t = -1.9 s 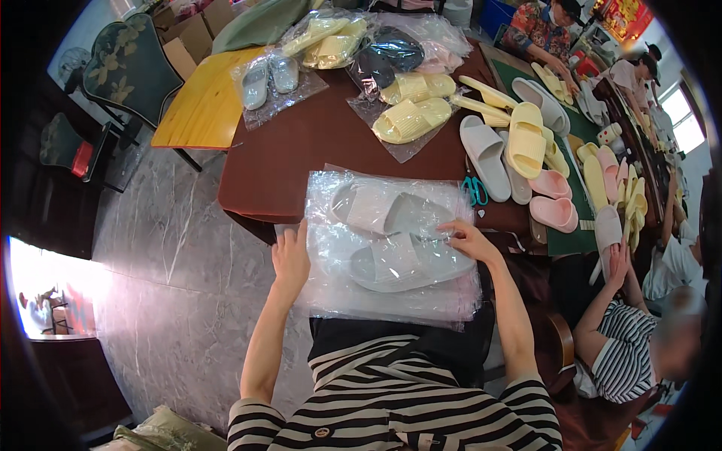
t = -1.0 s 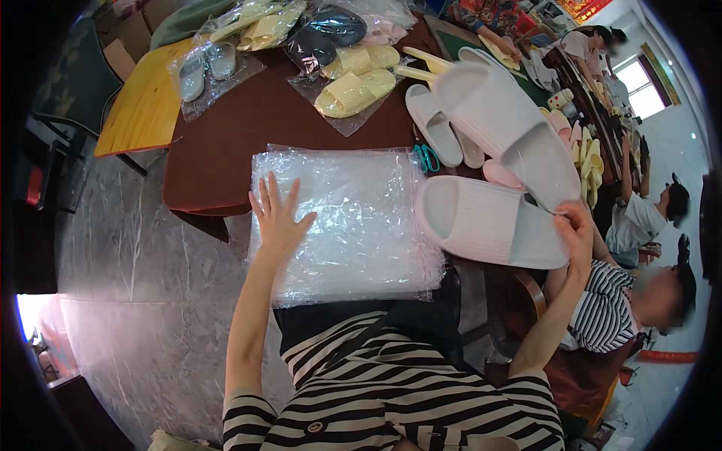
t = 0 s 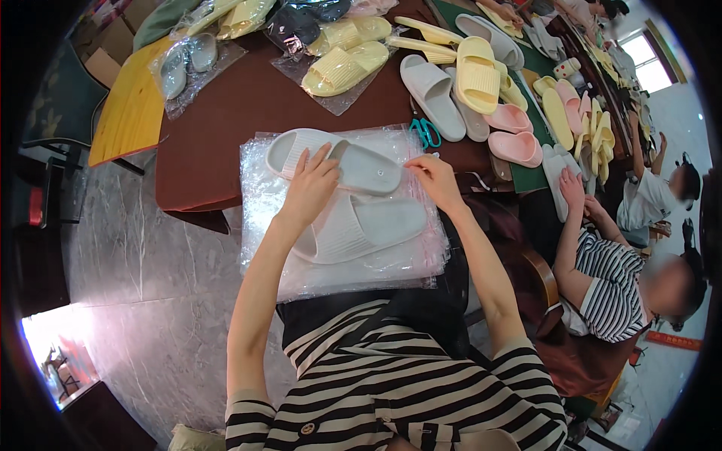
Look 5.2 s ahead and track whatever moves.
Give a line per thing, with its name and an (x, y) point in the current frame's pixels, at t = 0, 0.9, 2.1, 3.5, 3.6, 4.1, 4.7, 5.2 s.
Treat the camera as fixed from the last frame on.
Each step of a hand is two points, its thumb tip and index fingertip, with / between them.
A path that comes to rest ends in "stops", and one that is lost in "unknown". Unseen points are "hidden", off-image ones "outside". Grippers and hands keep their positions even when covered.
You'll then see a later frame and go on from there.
teal-handled scissors: (423, 129) (423, 129) (423, 129) (423, 129) (423, 129) (423, 129) (418, 126) (431, 143)
left hand: (329, 187)/(338, 174) (335, 183)/(343, 172) (334, 183)/(343, 170) (332, 184)/(344, 169) (334, 182)/(343, 171) (332, 185)/(340, 174) (329, 174)/(329, 175) (341, 168)/(340, 166)
right hand: (414, 173)/(409, 165) (381, 173)/(383, 171) (386, 175)/(383, 169) (381, 174)/(382, 169) (382, 175)/(383, 171) (443, 159)/(445, 159) (423, 139)/(431, 129) (434, 164)/(428, 133)

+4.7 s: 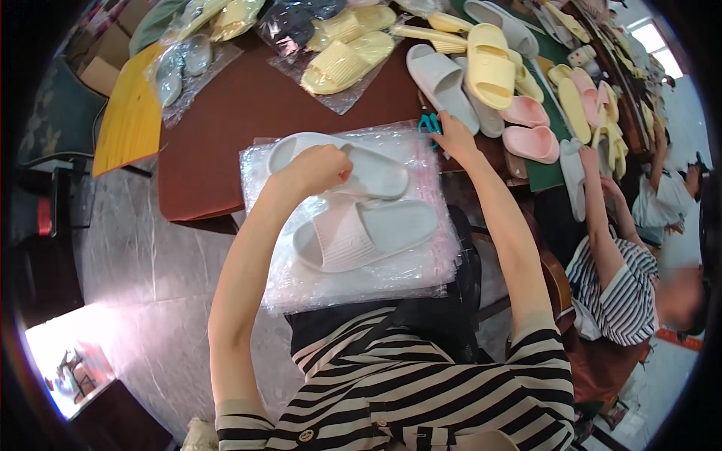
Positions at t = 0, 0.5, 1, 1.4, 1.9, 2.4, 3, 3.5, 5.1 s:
teal-handled scissors: (429, 122) (443, 144) (393, 191) (417, 185) (425, 160) (418, 113) (425, 117) stops
thin plastic tie: hidden (356, 185) (359, 181) (360, 184) (359, 180) hidden hidden (471, 195) hidden
left hand: (335, 177)/(335, 178) (346, 171)/(346, 169) (348, 169)/(348, 167) (350, 170)/(347, 168) (348, 169)/(346, 168) (359, 179)/(360, 178) (390, 176)/(396, 167) (402, 211)/(413, 195) (286, 208)/(279, 183)
right hand: (434, 134)/(442, 123) (446, 163)/(439, 130) (403, 202)/(392, 179) (429, 198)/(408, 175) (433, 169)/(417, 149) (421, 121)/(422, 108) (378, 183)/(367, 172) (494, 203)/(491, 195) (441, 205)/(437, 193)

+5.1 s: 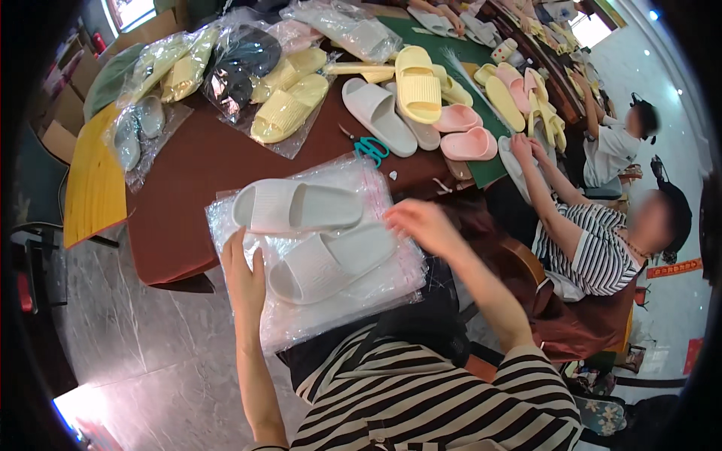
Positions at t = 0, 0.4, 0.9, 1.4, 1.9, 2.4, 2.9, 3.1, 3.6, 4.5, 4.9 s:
grey slipper: (298, 206) (300, 207) (298, 205) (296, 205) (463, 140) (462, 115) stops
grey slipper: (332, 263) (338, 264) (371, 256) (372, 260) (445, 202) (455, 144) (461, 134) stops
pair of yellow slippers: (289, 108) (289, 108) (289, 108) (289, 108) (289, 108) (289, 108) (289, 108) (289, 108) (289, 112) (300, 253) (303, 246)
clear plastic bag: (284, 118) (284, 118) (284, 118) (284, 118) (284, 118) (284, 118) (284, 118) (284, 118) (289, 123) (315, 253) (315, 248)
left hand: (258, 254)/(248, 232) (254, 219)/(241, 206) (237, 214)/(224, 204) (229, 179)/(243, 171) (258, 227)/(258, 213) (276, 247)/(259, 217) (272, 250)/(241, 227) (264, 248)/(240, 227) (281, 234)/(256, 205) (221, 255)/(236, 253) (241, 259)/(223, 246)
right hand: (396, 222)/(390, 213) (345, 272)/(343, 253) (364, 253)/(378, 247) (355, 259)/(368, 241) (462, 173)/(473, 180) (459, 122)/(472, 102) (335, 239)/(315, 210) (339, 233)/(319, 206) (293, 110)/(298, 97) (348, 225)/(343, 213) (368, 196)/(365, 185)

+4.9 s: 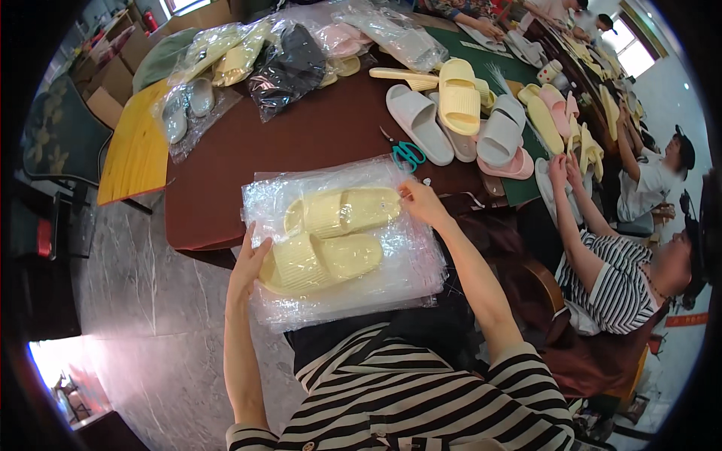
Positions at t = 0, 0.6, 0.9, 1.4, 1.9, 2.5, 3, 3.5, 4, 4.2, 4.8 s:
pair of yellow slippers: (331, 237) (326, 239) (326, 236) (337, 229) (363, 225) (448, 221) (359, 201) (348, 226) stops
left hand: (268, 239)/(254, 225) (269, 235)/(258, 222) (264, 228)/(258, 215) (265, 240)/(259, 229) (247, 250)/(241, 235) (298, 230)/(285, 202) (274, 212)/(276, 202) (336, 230)/(334, 212) (344, 238)/(347, 216) stops
right hand: (400, 199)/(399, 188) (376, 224)/(377, 201) (382, 250)/(381, 198) (386, 245)/(396, 197) (413, 227)/(414, 183) (494, 234)/(503, 189) (429, 213)/(435, 156) (408, 224)/(401, 202) (395, 213)/(390, 206) (388, 207)/(388, 204) (416, 186)/(417, 184)

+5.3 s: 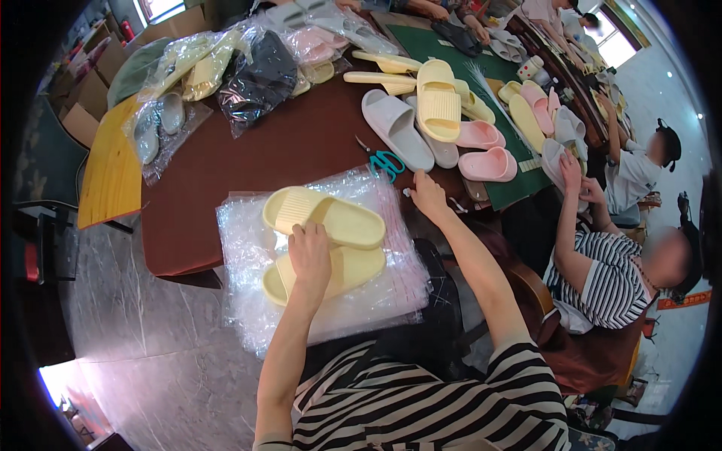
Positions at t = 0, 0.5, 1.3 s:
teal-handled scissors: (381, 161) (377, 159) (348, 251)
left hand: (316, 247)/(318, 236) (323, 242)/(326, 230) (330, 266)/(334, 253)
right hand: (411, 189)/(416, 185) (386, 170)/(385, 152) (367, 256)/(369, 230)

